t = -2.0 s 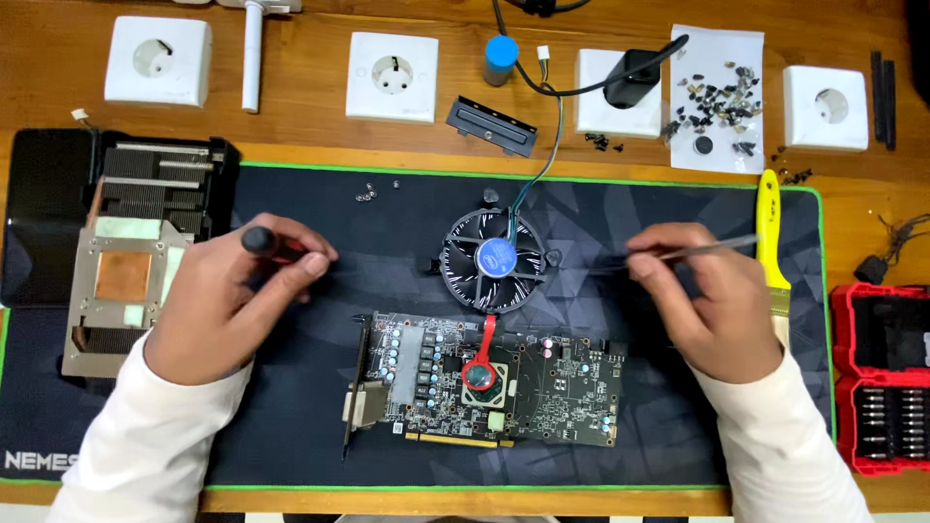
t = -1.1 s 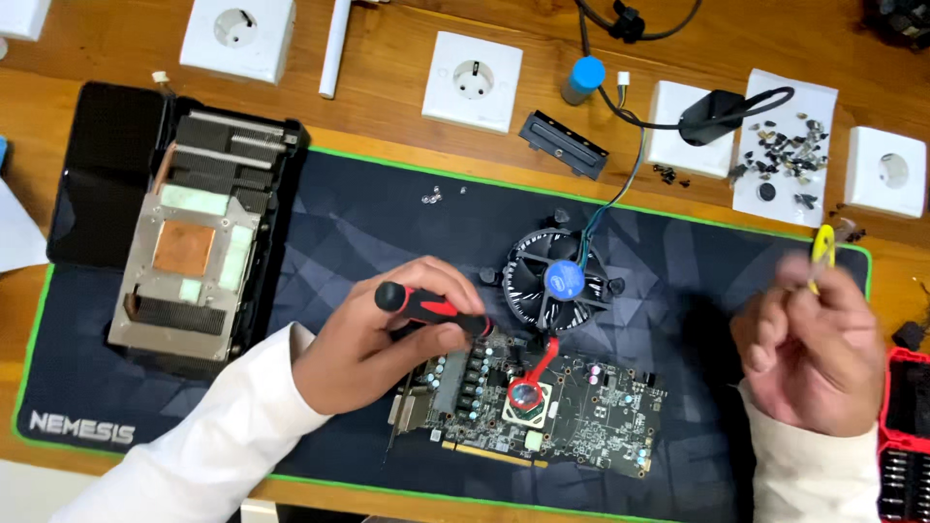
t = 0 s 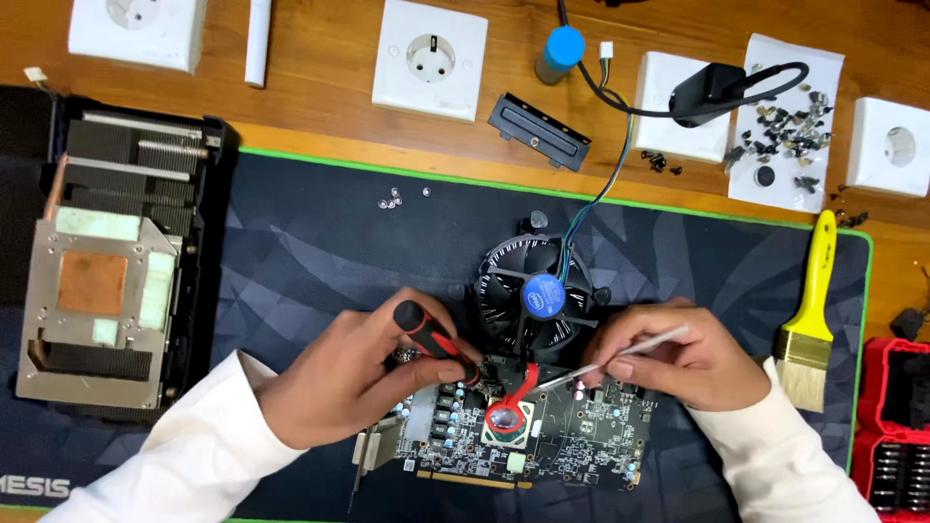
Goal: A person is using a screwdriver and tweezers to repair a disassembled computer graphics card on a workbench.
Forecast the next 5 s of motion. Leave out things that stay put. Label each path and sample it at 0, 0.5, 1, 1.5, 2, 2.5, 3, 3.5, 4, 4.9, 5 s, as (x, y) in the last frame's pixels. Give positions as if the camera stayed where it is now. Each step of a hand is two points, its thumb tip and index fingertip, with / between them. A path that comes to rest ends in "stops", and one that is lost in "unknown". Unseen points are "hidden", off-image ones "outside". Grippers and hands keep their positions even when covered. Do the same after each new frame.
metal tweezers: (607, 362) (597, 375) (597, 376) (595, 377) (595, 375) (594, 377) (595, 377) (594, 376) (595, 377) (619, 351) (625, 349)
left hand: (452, 367)/(458, 350) (464, 380)/(469, 358) (468, 371)/(467, 350) (469, 372)/(467, 349) (451, 357)/(466, 356) (431, 357)/(469, 357) (440, 359)/(472, 359) (452, 361)/(472, 357) stops
right hand: (609, 367)/(597, 372) (590, 384)/(582, 387) (586, 383)/(580, 384) (584, 385)/(578, 386) (585, 383)/(581, 386) (585, 385)/(580, 390) (583, 385)/(580, 387) (585, 387)/(581, 388) (586, 385)/(581, 387) (626, 344)/(606, 365) (633, 338)/(603, 363)

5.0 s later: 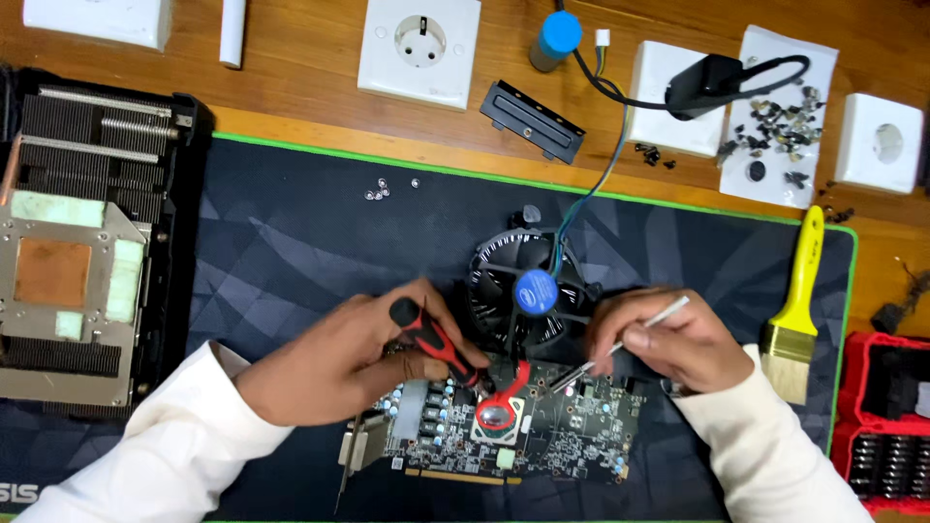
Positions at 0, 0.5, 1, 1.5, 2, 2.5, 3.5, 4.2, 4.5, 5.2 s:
metal tweezers: (618, 346) (614, 346) (612, 351) (608, 354) (599, 373) (591, 377) stops
left hand: (445, 362)/(461, 351) (445, 359)/(458, 328) (448, 363)/(461, 341) (450, 359)/(463, 343) (454, 368)/(460, 345) (449, 365)/(458, 355) (449, 373)/(460, 354) (450, 372)/(467, 350) (457, 376)/(474, 349) (458, 377)/(475, 350)
right hand: (626, 334)/(595, 360) (583, 366)/(591, 348) (590, 373)/(585, 366) (578, 374)/(577, 365) (571, 389)/(573, 388) (570, 393)/(569, 394) (570, 396)/(562, 394) (564, 392)/(564, 396) stops

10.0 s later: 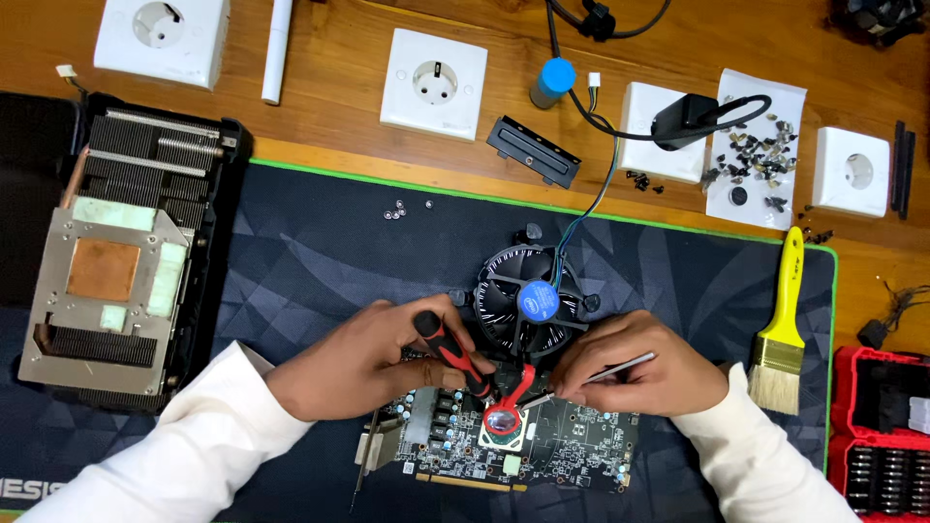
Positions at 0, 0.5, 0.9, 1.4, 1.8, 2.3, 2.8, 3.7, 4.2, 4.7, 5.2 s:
left hand: (468, 377)/(482, 348) (463, 373)/(458, 351) (480, 361)/(490, 343) (474, 364)/(474, 343) (474, 374)/(466, 357) (470, 378)/(469, 355) (469, 373)/(479, 359) (471, 374)/(468, 353) stops
right hand: (562, 394)/(562, 400) (573, 391)/(574, 389) (573, 393)/(571, 385) (574, 393)/(573, 390) (589, 395)/(573, 386) (578, 397)/(567, 387) (580, 398)/(570, 390) (569, 395)/(571, 388) stops

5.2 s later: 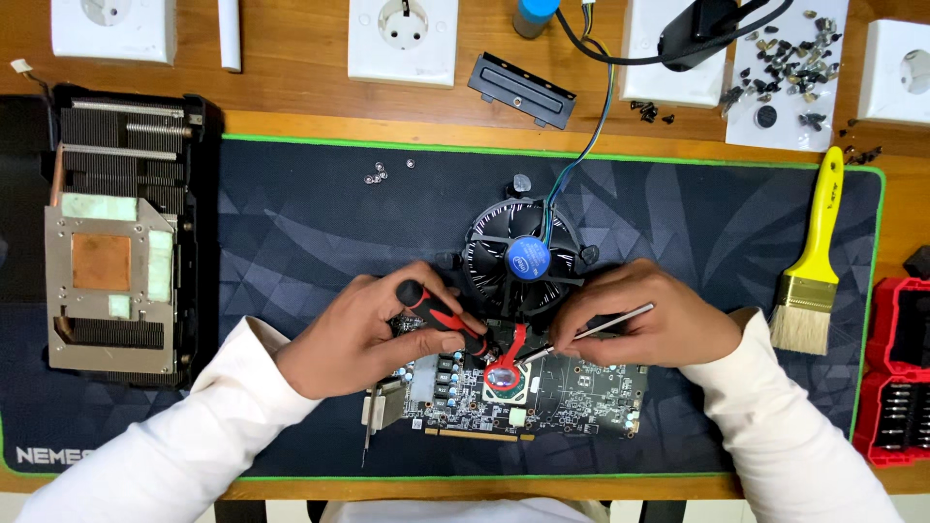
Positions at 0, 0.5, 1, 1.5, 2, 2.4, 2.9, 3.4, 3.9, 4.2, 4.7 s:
red and black screwdriver: (448, 321) (446, 320) (379, 347) (455, 459) (457, 454) (459, 453) (457, 464) (450, 474) (403, 317) (422, 309) (404, 295)
metal tweezers: (584, 334) (584, 332) (593, 325) (588, 332) (584, 335) (585, 335) (602, 327) (600, 329) (595, 339) (590, 340) (596, 333)
left hand: (458, 343)/(453, 321) (459, 342)/(454, 320) (405, 363)/(407, 318) (450, 511)/(448, 501) (455, 504)/(458, 495) (459, 511)/(462, 491) (454, 515)/(453, 498) outside/(435, 502) (419, 334)/(408, 305) (440, 328)/(432, 296) (426, 313)/(425, 285)
right hand: (564, 349)/(561, 349) (564, 346)/(558, 343) (572, 342)/(572, 337) (568, 353)/(563, 345) (567, 352)/(563, 349) (565, 350)/(562, 347) (580, 338)/(583, 340) (578, 342)/(581, 342) (570, 355)/(570, 355) (562, 355)/(562, 354) (566, 346)/(567, 346)

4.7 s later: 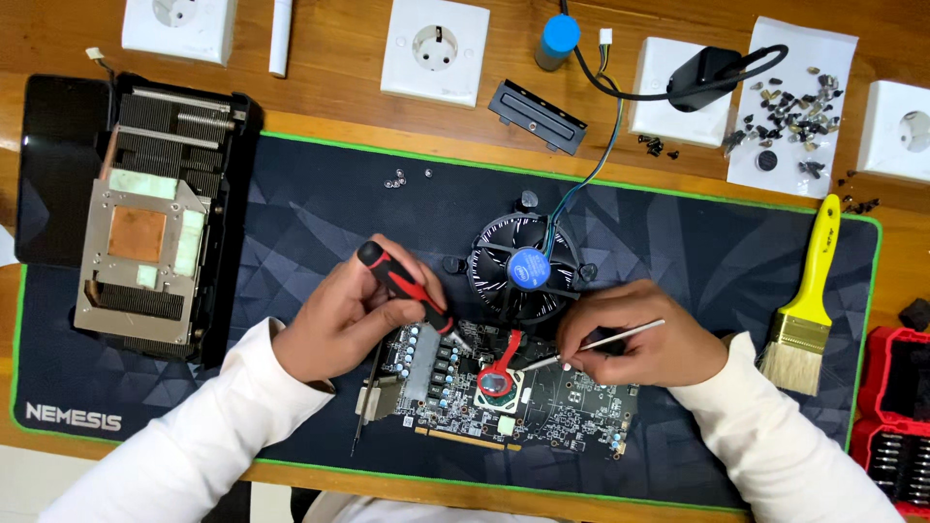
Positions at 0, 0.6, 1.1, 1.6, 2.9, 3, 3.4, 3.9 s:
red and black screwdriver: (411, 291) (437, 315) (440, 317) (440, 317) (440, 307) stops
metal tweezers: (590, 346) (579, 351) (576, 353) (574, 351) (571, 348) stops
left hand: (430, 311)/(432, 283) (449, 329)/(456, 304) (452, 336)/(453, 310) (454, 342)/(453, 315) (454, 329)/(453, 301) (452, 328)/(452, 300) (452, 323)/(454, 296) (450, 318)/(454, 290)

